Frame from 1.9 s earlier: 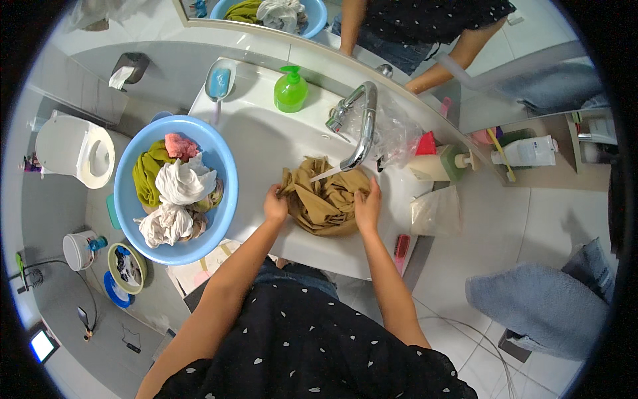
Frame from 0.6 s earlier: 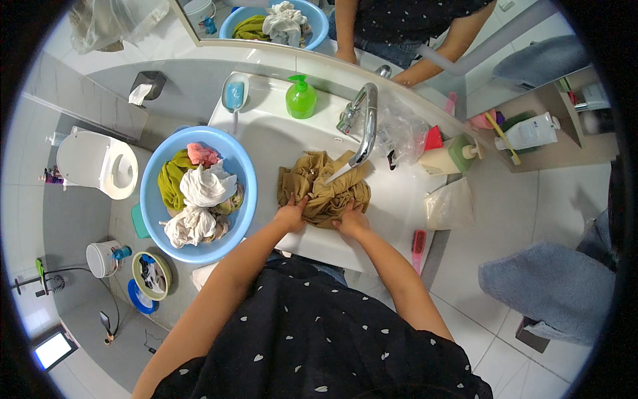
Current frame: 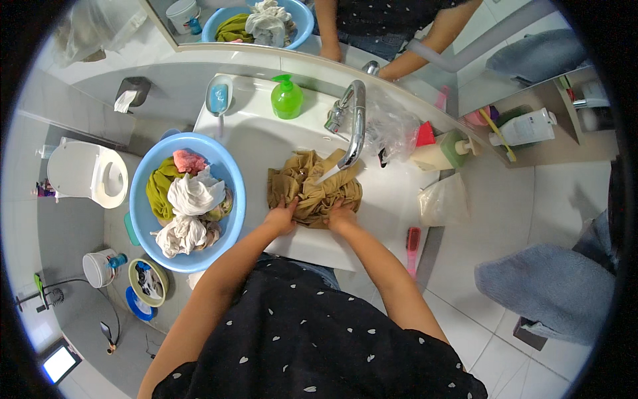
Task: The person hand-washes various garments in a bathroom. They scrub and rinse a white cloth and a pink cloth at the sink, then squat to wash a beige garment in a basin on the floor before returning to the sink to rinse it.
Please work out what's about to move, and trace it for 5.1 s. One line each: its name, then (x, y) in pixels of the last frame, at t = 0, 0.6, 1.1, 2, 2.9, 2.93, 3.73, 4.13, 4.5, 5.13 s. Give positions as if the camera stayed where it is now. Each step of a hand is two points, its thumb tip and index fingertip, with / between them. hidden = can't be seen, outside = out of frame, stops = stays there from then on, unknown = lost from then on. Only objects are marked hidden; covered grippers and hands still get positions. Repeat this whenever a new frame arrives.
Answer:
clear plastic bag: (385, 127) (385, 127) (385, 127) (398, 142) (317, 181) (308, 180) (285, 197) (318, 207) (303, 206) (296, 202)
left hand: (294, 226)/(296, 197) (292, 226)/(294, 195) (291, 226)/(294, 195) (297, 206)/(294, 188) (282, 165)/(279, 133) (269, 164)/(270, 134) (255, 188)/(257, 188) (295, 228)/(303, 214) (290, 189)/(315, 196) (295, 210)/(285, 164)
right hand: (323, 221)/(343, 199) (323, 222)/(344, 198) (368, 175)/(386, 175) (415, 171)/(409, 164) (367, 213)/(357, 204) (372, 212)/(362, 204) (316, 213)/(317, 194) (346, 183)/(344, 183) (300, 211)/(303, 191) (304, 199)/(292, 180)

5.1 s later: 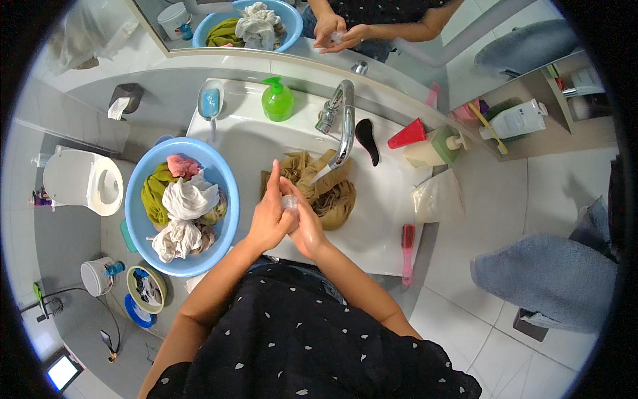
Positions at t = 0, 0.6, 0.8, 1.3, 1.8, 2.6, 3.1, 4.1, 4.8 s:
clear plastic bag: (289, 203) (295, 205) (278, 199) (287, 207) (296, 220) (285, 193) (235, 107) (247, 95) (248, 98)
left hand: (288, 211)/(276, 166) (290, 209)/(296, 199) (278, 204)/(275, 187) (284, 215)/(286, 204) (275, 227)/(290, 223) (272, 198)/(280, 181) (240, 110)/(235, 103) (247, 118)/(248, 90) (297, 216)/(279, 194)
right hand: (296, 200)/(284, 181) (306, 200)/(297, 190) (290, 209)/(283, 199) (292, 206)/(295, 201) (288, 201)/(286, 198) (303, 200)/(297, 200) (346, 223)/(344, 222) (351, 232)/(349, 232) (312, 183)/(327, 162)

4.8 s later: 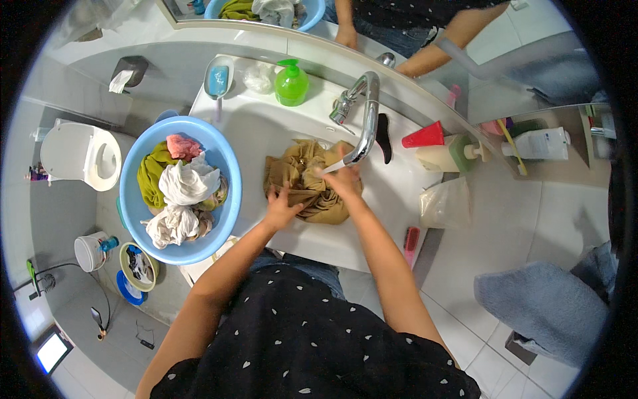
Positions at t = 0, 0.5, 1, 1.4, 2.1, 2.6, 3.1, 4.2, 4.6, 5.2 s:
tan garment: (313, 183) (313, 183) (320, 182) (322, 179) (313, 179) (310, 177) (304, 170) (310, 170) (306, 176) (312, 171)
left hand: (301, 206)/(283, 182) (286, 174)/(279, 180) (282, 171)/(286, 170) (294, 183)/(272, 162) (293, 178)/(260, 181) (291, 173)/(286, 150) (298, 165)/(277, 143) (319, 159)/(309, 146) (309, 170)/(295, 148) (305, 148)/(301, 151)
right hand: (320, 173)/(336, 153) (328, 182)/(330, 176) (348, 204)/(343, 175) (337, 186)/(349, 160) (319, 178)/(325, 174) (332, 204)/(337, 188) (300, 183)/(312, 160) (328, 148)/(322, 148) (323, 193)/(330, 177) (321, 156)/(325, 153)

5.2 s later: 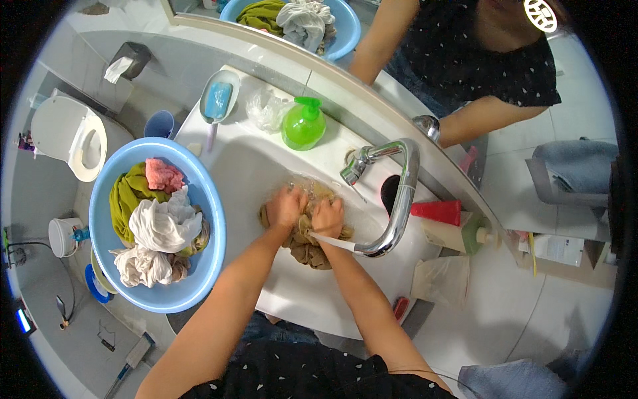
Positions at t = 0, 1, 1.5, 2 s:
left hand: (304, 194)/(298, 194) (303, 200)/(276, 180) (275, 218)/(263, 209) (311, 232)/(303, 225)
right hand: (318, 204)/(323, 201) (340, 215)/(341, 215) (311, 236)/(317, 221) (324, 227)/(334, 215)

